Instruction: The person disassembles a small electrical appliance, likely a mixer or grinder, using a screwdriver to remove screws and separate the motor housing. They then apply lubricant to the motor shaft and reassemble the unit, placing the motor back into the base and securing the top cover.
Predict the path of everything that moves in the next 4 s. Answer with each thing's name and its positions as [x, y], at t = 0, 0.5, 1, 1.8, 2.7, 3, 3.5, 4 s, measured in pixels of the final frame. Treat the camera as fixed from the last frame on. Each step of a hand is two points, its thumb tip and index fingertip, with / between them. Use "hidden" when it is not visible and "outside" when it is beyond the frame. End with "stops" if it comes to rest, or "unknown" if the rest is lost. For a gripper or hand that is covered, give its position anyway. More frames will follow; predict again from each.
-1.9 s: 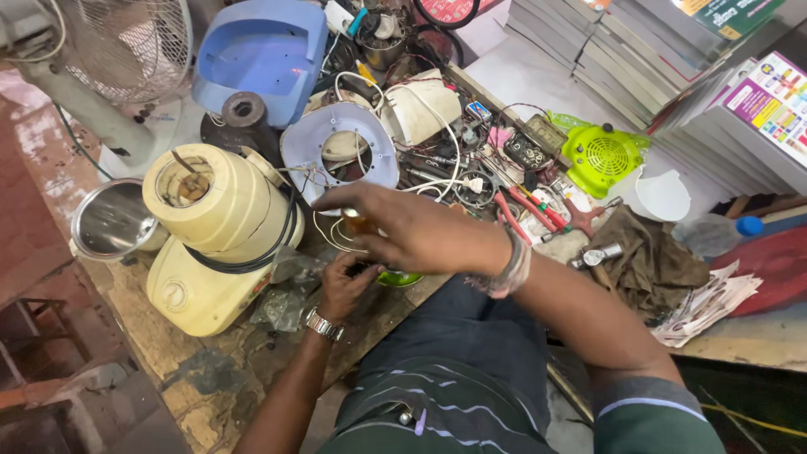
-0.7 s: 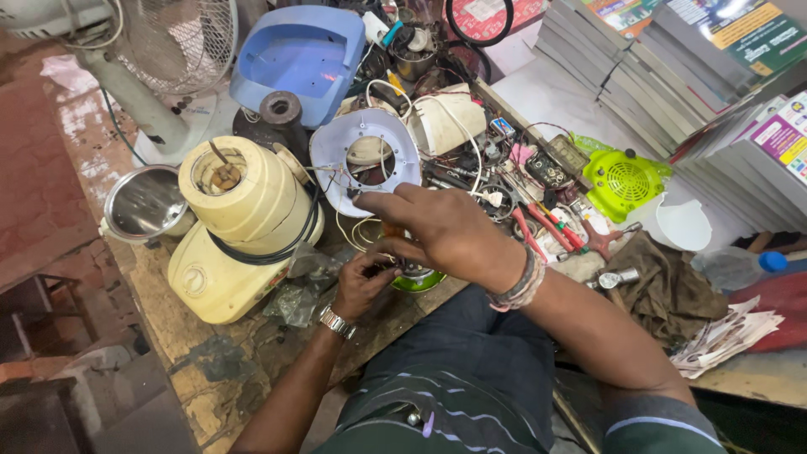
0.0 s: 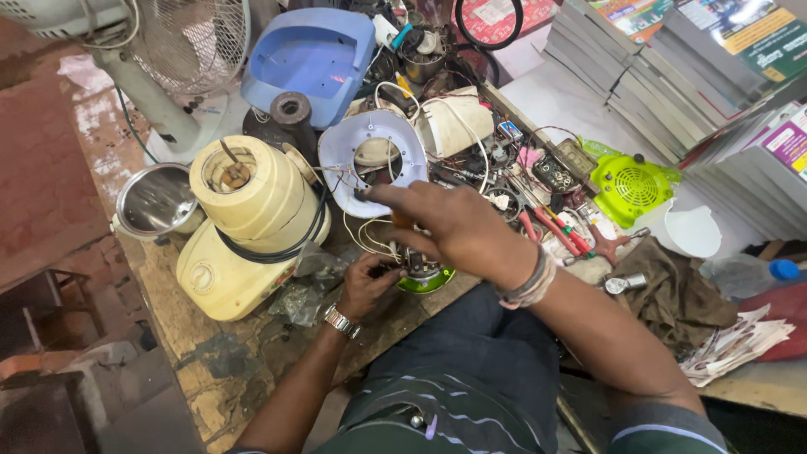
amber-handled screwdriver: [402, 232] [397, 228] [399, 230] [389, 227] [383, 236] stops
right hand: [394, 243]/[372, 195] [390, 239]/[372, 192] [387, 245]/[356, 202] [379, 239]/[357, 192] [379, 253]/[353, 213] [389, 247]/[373, 210] [381, 247]/[357, 210] [387, 248]/[349, 210]

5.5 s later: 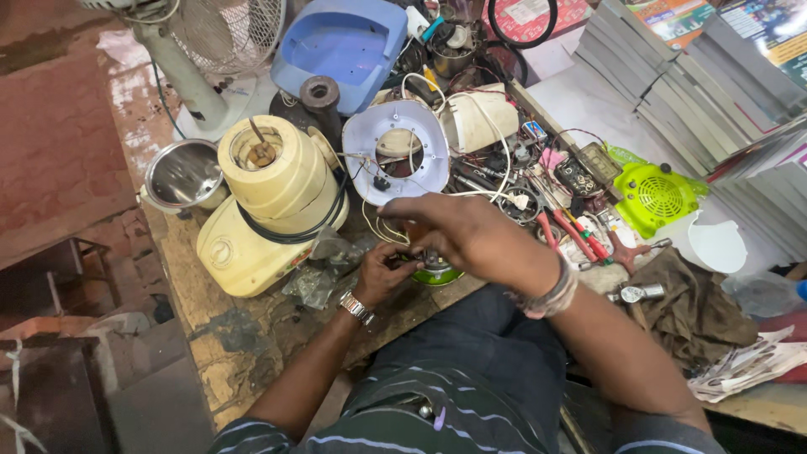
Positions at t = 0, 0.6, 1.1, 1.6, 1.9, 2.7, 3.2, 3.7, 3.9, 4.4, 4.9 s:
amber-handled screwdriver: [417, 235] [415, 219] [411, 227] [414, 239] [414, 232] [531, 225] [487, 232] [484, 230] [486, 225] [487, 224] [479, 210]
left hand: [422, 263]/[415, 249] [419, 262]/[414, 248] [418, 263]/[412, 250] [418, 266]/[413, 253] [418, 264]/[412, 250] [409, 285]/[405, 279] [440, 261]/[442, 243] [461, 256]/[470, 242] [462, 255]/[464, 243] [460, 255]/[469, 239] [461, 267]/[468, 225]
right hand: [413, 246]/[383, 205] [421, 224]/[400, 185] [423, 229]/[388, 210] [411, 252]/[383, 219] [436, 230]/[393, 206] [522, 225]/[576, 203] [483, 234]/[501, 194] [480, 234]/[490, 192] [478, 230]/[487, 187] [485, 232]/[488, 181] [472, 225]/[460, 166]

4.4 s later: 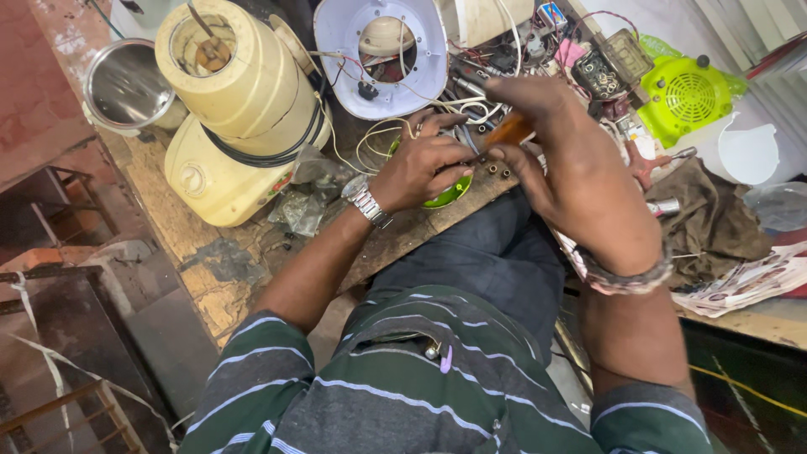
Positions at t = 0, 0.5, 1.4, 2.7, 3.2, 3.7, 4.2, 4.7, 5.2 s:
amber-handled screwdriver: [502, 136] [493, 117] [500, 104] [485, 122] [477, 116] [481, 130] [496, 134] [500, 125] [488, 130]
left hand: [466, 175]/[477, 156] [467, 189]/[476, 138] [467, 168]/[469, 149] [470, 174]/[465, 158] [472, 172]/[458, 161] [472, 176]/[463, 164] [476, 185]/[483, 164] [469, 177]/[478, 161] [467, 177]/[473, 161]
right hand: [498, 147]/[506, 76] [484, 138]/[470, 55] [483, 129]/[468, 58] [475, 53]/[464, 50] [458, 46]/[455, 54] [469, 66]/[461, 76] [514, 91]/[500, 103] [487, 144]/[475, 86] [476, 147]/[479, 80]

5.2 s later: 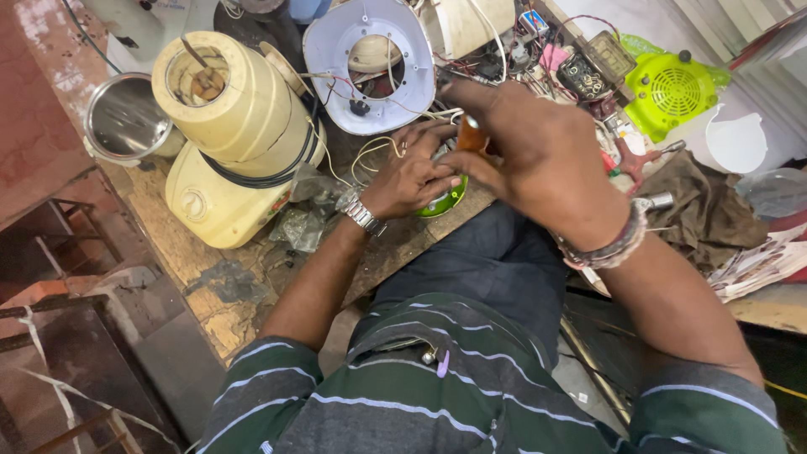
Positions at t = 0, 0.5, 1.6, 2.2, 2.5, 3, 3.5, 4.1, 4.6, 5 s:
amber-handled screwdriver: [470, 140] [474, 134] [477, 135] [480, 128] [483, 115] [487, 111] [475, 123] [481, 115] [479, 117] [477, 109]
left hand: [457, 185]/[463, 169] [457, 181]/[463, 166] [452, 179]/[460, 138] [450, 167]/[459, 133] [449, 166]/[454, 130] [451, 165]/[457, 129] stops
right hand: [460, 157]/[457, 94] [458, 149]/[452, 81] [467, 153]/[467, 92] [451, 151]/[455, 77] [465, 140]/[456, 65] [476, 127]/[480, 63] [468, 147]/[447, 95] [462, 138]/[466, 67] [469, 136]/[449, 75] [467, 134]/[450, 69]

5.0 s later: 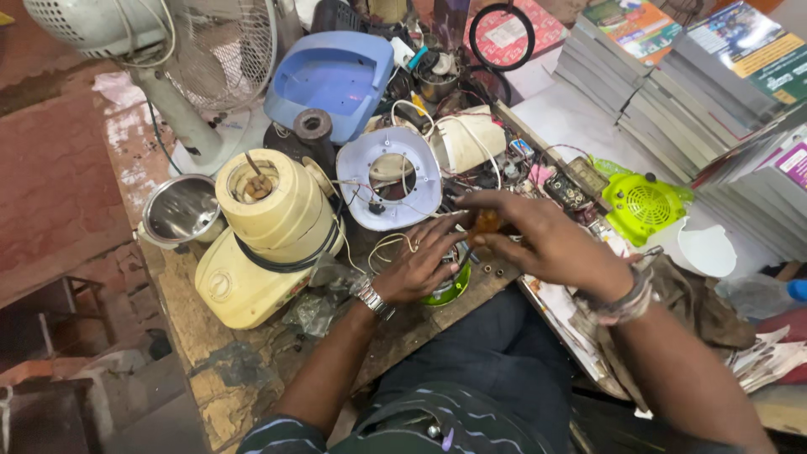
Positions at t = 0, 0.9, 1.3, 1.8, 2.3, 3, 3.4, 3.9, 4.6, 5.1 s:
amber-handled screwdriver: [483, 228] [478, 236] [477, 238] [480, 235] [480, 235] [476, 239] [485, 247] [431, 197] [420, 207] [422, 206]
left hand: [455, 268]/[464, 233] [456, 266]/[463, 233] [454, 265]/[463, 230] [454, 265]/[462, 232] [454, 264]/[463, 230] [451, 264]/[458, 232] [451, 267]/[457, 229] [424, 233]/[427, 219] [418, 241]/[417, 232] [435, 263]/[409, 208]
right hand: [475, 247]/[462, 199] [477, 251]/[458, 205] [476, 253]/[458, 212] [477, 250]/[460, 208] [483, 244]/[465, 210] [472, 251]/[464, 205] [484, 260]/[470, 197] [429, 205]/[411, 155] [417, 215]/[391, 172] [408, 209]/[408, 165]

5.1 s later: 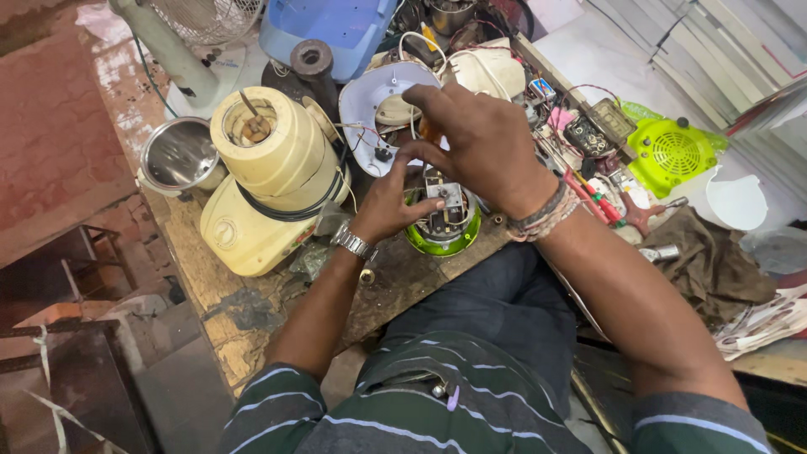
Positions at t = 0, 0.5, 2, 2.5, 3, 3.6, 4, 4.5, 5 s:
amber-handled screwdriver: [427, 141] [428, 129] [428, 134] [422, 130] [431, 123] [426, 132] [426, 131] [417, 133] [423, 127]
right hand: [412, 145]/[412, 93] [404, 143]/[389, 94] [408, 144]/[393, 94] [411, 137]/[397, 87] [418, 128]/[391, 82] [417, 129]/[382, 89] [421, 142]/[391, 97] [412, 143]/[379, 101] [418, 135]/[390, 99]

